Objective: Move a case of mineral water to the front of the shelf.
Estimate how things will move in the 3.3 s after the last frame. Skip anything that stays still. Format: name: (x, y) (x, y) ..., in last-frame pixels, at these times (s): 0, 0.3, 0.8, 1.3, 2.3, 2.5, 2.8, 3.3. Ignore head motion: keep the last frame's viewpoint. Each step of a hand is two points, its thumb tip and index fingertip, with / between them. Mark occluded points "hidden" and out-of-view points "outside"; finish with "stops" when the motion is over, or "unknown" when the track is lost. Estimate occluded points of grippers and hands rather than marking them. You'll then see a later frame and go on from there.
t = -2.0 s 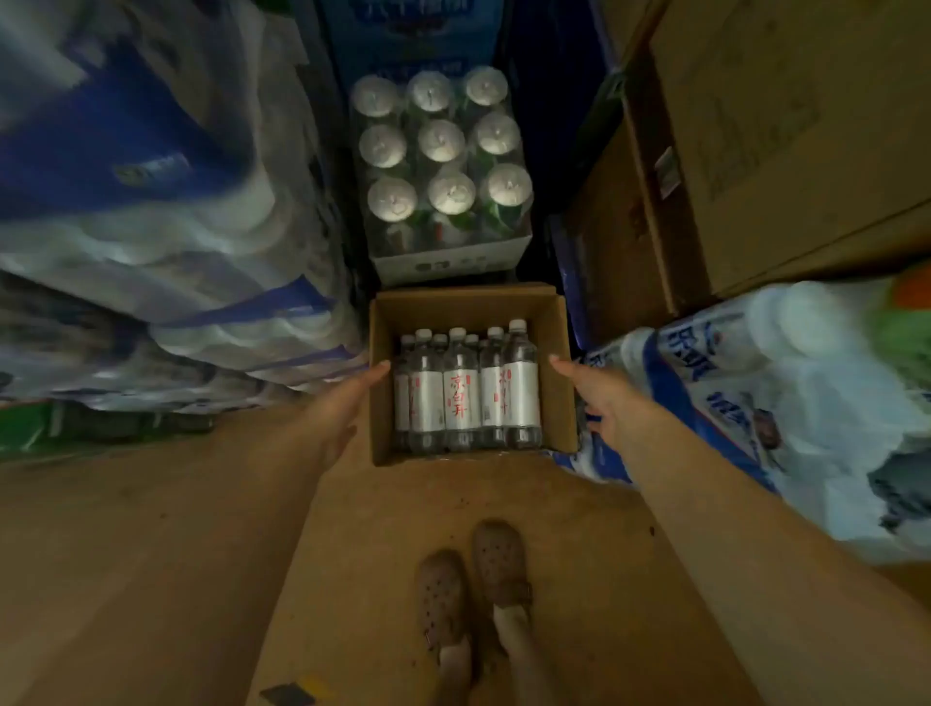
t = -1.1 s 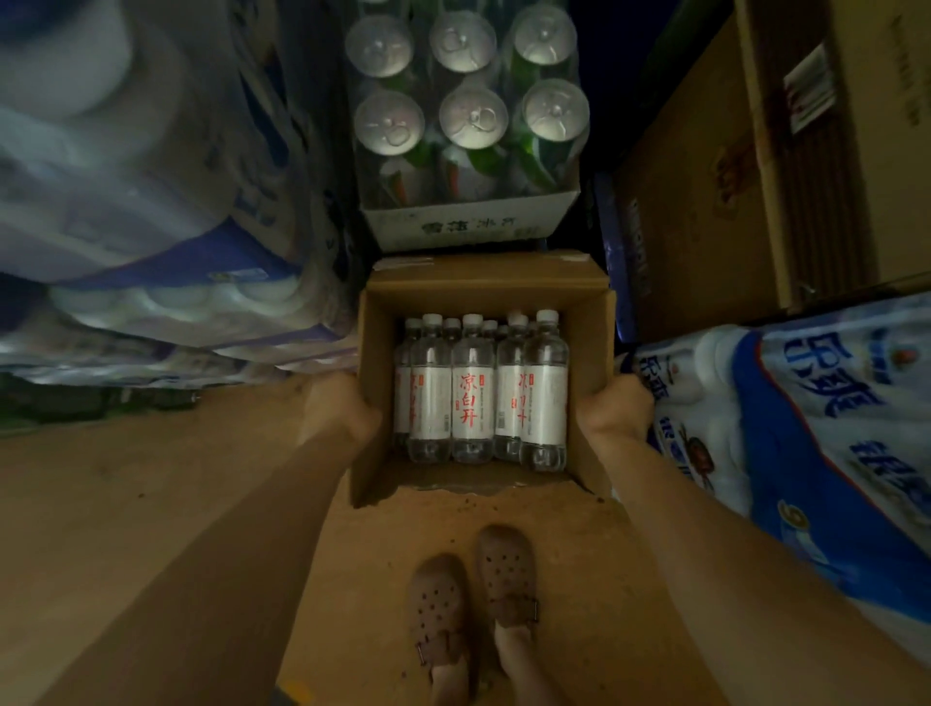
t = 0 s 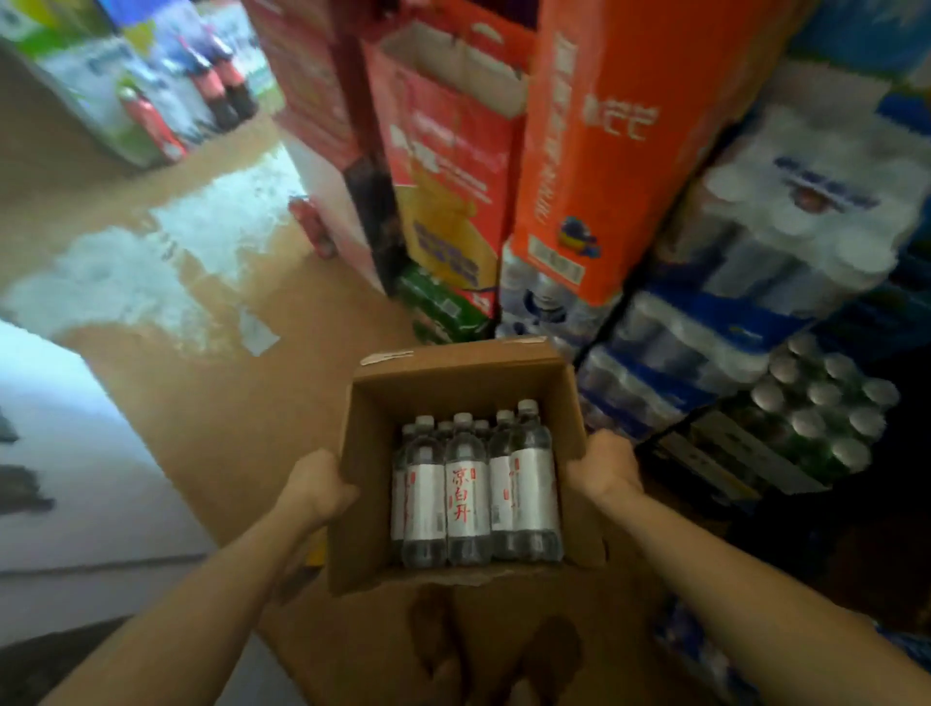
open cardboard case of water bottles: (463, 463) (292, 366) (114, 220) outside outside outside outside outside
left hand: (352, 490)/(346, 492) (179, 423)/(172, 430) outside outside outside outside outside outside
right hand: (562, 455)/(566, 464) (427, 333)/(431, 337) (231, 175)/(248, 169) (97, 64)/(80, 42) outside outside outside outside

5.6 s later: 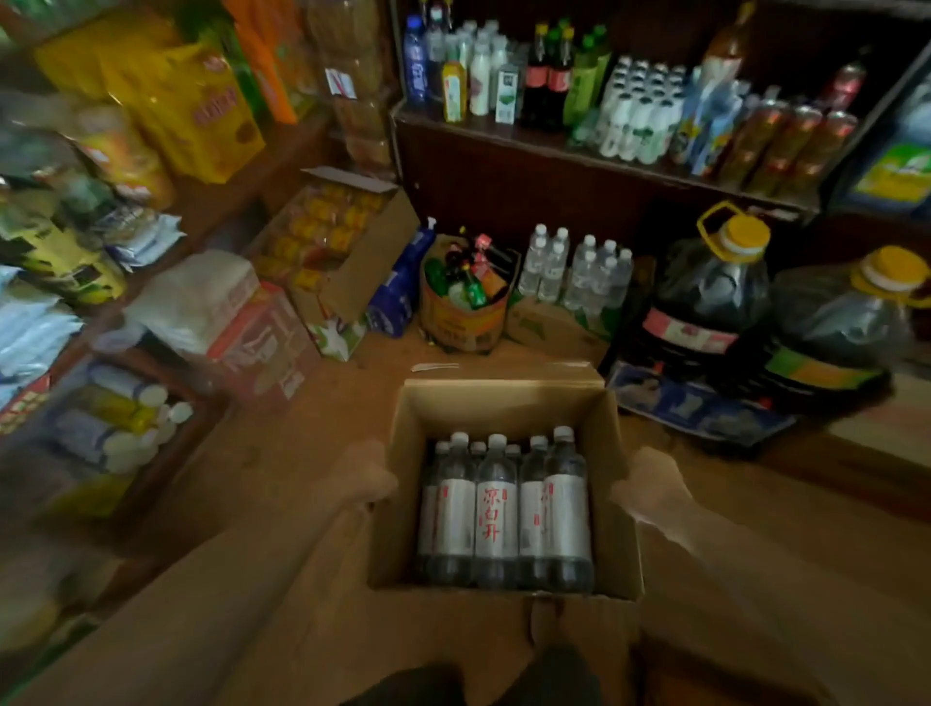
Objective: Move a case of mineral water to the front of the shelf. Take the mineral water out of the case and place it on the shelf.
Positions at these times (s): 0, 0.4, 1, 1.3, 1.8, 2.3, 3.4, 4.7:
open cardboard case of water bottles: (503, 483) (500, 333) (413, 300) (396, 309) (392, 317) (387, 316) (391, 317) (386, 335)
clear water bottle with white and red label: (569, 511) (569, 511) (569, 511) (569, 511) (569, 511) (569, 511) (569, 511) (414, 309)
right hand: (615, 485)/(616, 492) (572, 305)/(578, 302) (452, 252)/(454, 248) (433, 269)/(431, 265) (420, 277)/(418, 272) (413, 277)/(410, 273) (407, 278)/(407, 274) (428, 322)/(428, 314)

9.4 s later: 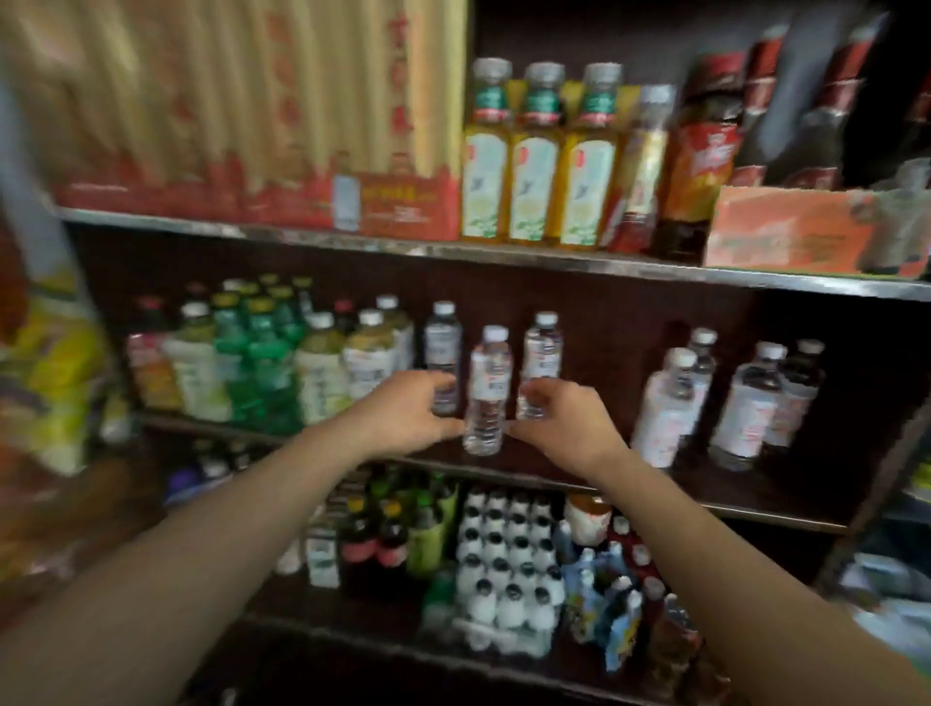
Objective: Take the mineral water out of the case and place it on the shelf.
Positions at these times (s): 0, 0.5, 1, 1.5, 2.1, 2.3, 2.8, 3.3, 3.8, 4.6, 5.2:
clear water bottle with white and red label: hidden outside outside outside outside outside outside (178, 508) (691, 453) (846, 431) (848, 405)
left hand: (468, 426)/(455, 379) outside outside outside outside outside outside (223, 431)/(198, 409) (716, 397)/(689, 382) (860, 413)/(839, 407) (842, 381)/(818, 381)
right hand: (500, 425)/(519, 390) outside outside outside outside outside outside (180, 588)/(240, 516) (636, 517)/(664, 482) (788, 477)/(822, 474) (820, 453)/(832, 442)

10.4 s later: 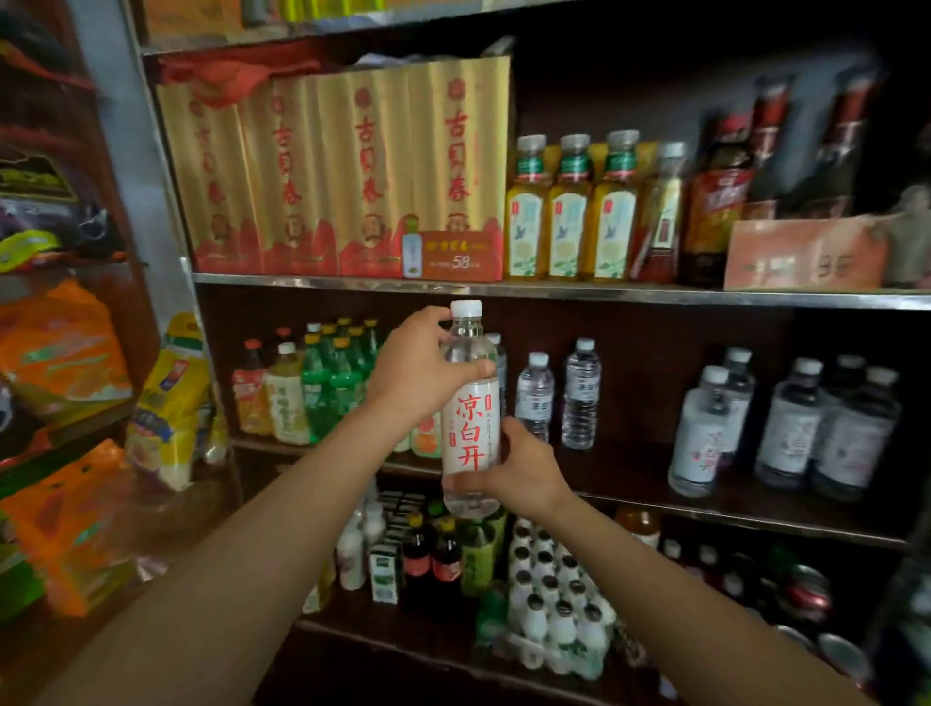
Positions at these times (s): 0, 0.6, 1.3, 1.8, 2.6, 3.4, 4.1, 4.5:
clear water bottle with white and red label: (470, 412) (735, 406) (883, 445) (884, 453) (889, 449) (910, 436) hidden hidden
left hand: (496, 361)/(457, 312) (764, 361)/(705, 311) outside/(889, 402) (906, 445)/(885, 417) (911, 439)/(885, 404) (828, 451)/(786, 422) (493, 526)/(465, 510) outside/(184, 694)
right hand: (445, 481)/(479, 434) (703, 466)/(735, 431) (835, 497)/(890, 475) (838, 501)/(898, 492) (844, 496)/(899, 489) (846, 479)/(878, 453) (517, 523)/(521, 498) (268, 668)/(281, 629)

